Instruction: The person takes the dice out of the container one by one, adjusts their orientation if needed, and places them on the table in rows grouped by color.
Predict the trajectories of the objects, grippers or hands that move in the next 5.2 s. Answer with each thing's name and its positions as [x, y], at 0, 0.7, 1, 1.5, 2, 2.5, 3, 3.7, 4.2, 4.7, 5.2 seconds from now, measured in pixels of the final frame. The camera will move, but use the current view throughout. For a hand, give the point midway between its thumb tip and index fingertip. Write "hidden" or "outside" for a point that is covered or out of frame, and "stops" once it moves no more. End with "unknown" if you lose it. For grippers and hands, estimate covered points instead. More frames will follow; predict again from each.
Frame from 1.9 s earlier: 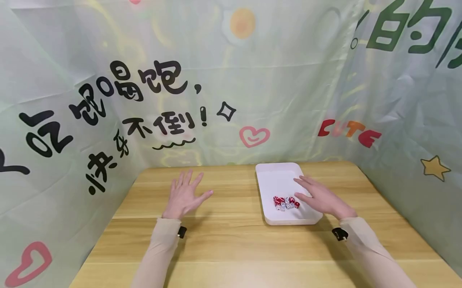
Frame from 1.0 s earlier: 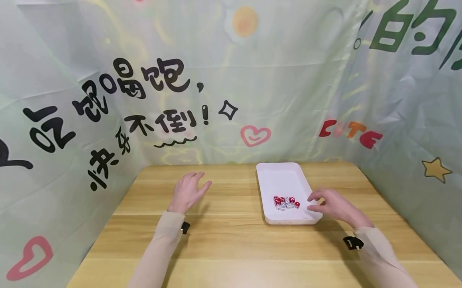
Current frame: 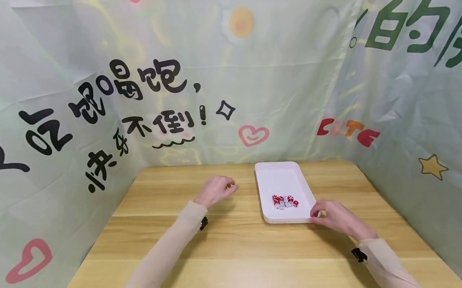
red die with white pips: [274, 198] [274, 198] [274, 198] [274, 198] [274, 198] [274, 198] [274, 198] [274, 198] [274, 196] [268, 189] [254, 187]
left hand: [241, 188] [255, 192] [263, 191] [272, 192] [276, 193] [279, 197] [278, 198] [278, 199] [278, 200] [275, 193] [262, 191]

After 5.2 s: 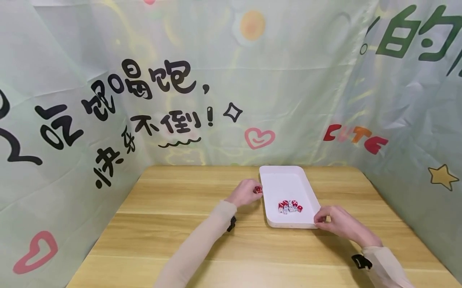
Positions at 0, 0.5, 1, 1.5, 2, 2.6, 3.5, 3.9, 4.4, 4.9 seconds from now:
red die with white pips: [258, 190] [249, 191] [247, 194] [247, 194] stops
left hand: [267, 194] [256, 197] [251, 200] [254, 201] [254, 200] [255, 200] [256, 200] [257, 202] [260, 191] [266, 186]

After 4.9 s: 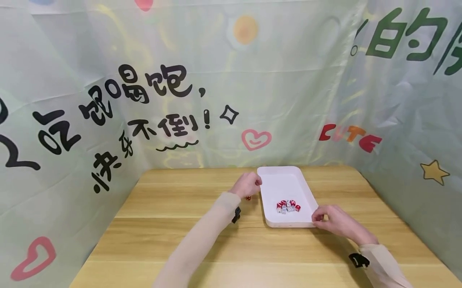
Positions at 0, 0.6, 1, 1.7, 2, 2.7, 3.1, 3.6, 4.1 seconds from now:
red die with white pips: [279, 205] [279, 205] [279, 205] [279, 205] hidden hidden hidden [275, 191] [271, 187]
left hand: [263, 186] [279, 191] [283, 196] [284, 206] [286, 208] [286, 209] [285, 208] [286, 197] [279, 192]

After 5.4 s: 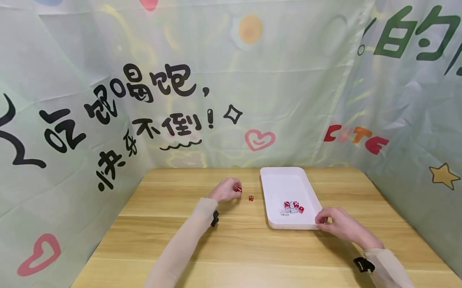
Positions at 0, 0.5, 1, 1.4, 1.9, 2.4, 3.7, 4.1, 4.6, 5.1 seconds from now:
left hand: [245, 194] [240, 199] [243, 201] [244, 200] [244, 201] [245, 202] [262, 185] [274, 184] [292, 189] [295, 198]

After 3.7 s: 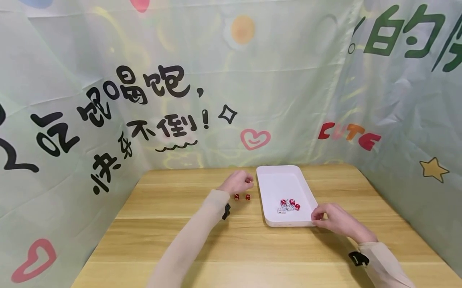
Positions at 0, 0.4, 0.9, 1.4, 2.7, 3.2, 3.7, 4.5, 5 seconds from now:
red die with white pips: [283, 202] [283, 202] [283, 202] [283, 202] [282, 202] [283, 201] [282, 196] [263, 187] [243, 189]
left hand: [258, 184] [270, 183] [288, 187] [291, 195] [288, 205] [288, 205] [287, 200] [269, 191] [249, 192]

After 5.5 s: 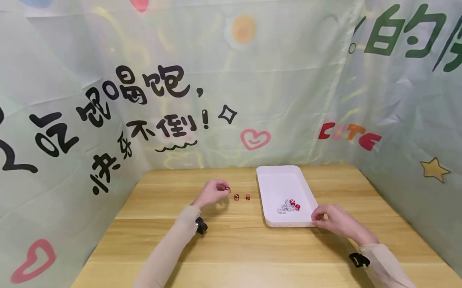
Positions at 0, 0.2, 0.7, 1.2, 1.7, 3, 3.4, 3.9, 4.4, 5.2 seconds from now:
red die with white pips: [227, 189] [223, 189] [216, 191] [220, 194] [222, 196] [224, 197] [224, 196] [224, 197] [225, 199] hidden
left hand: [233, 192] [229, 193] [222, 195] [226, 198] [228, 200] [229, 200] [229, 200] [230, 201] [237, 193] [263, 185]

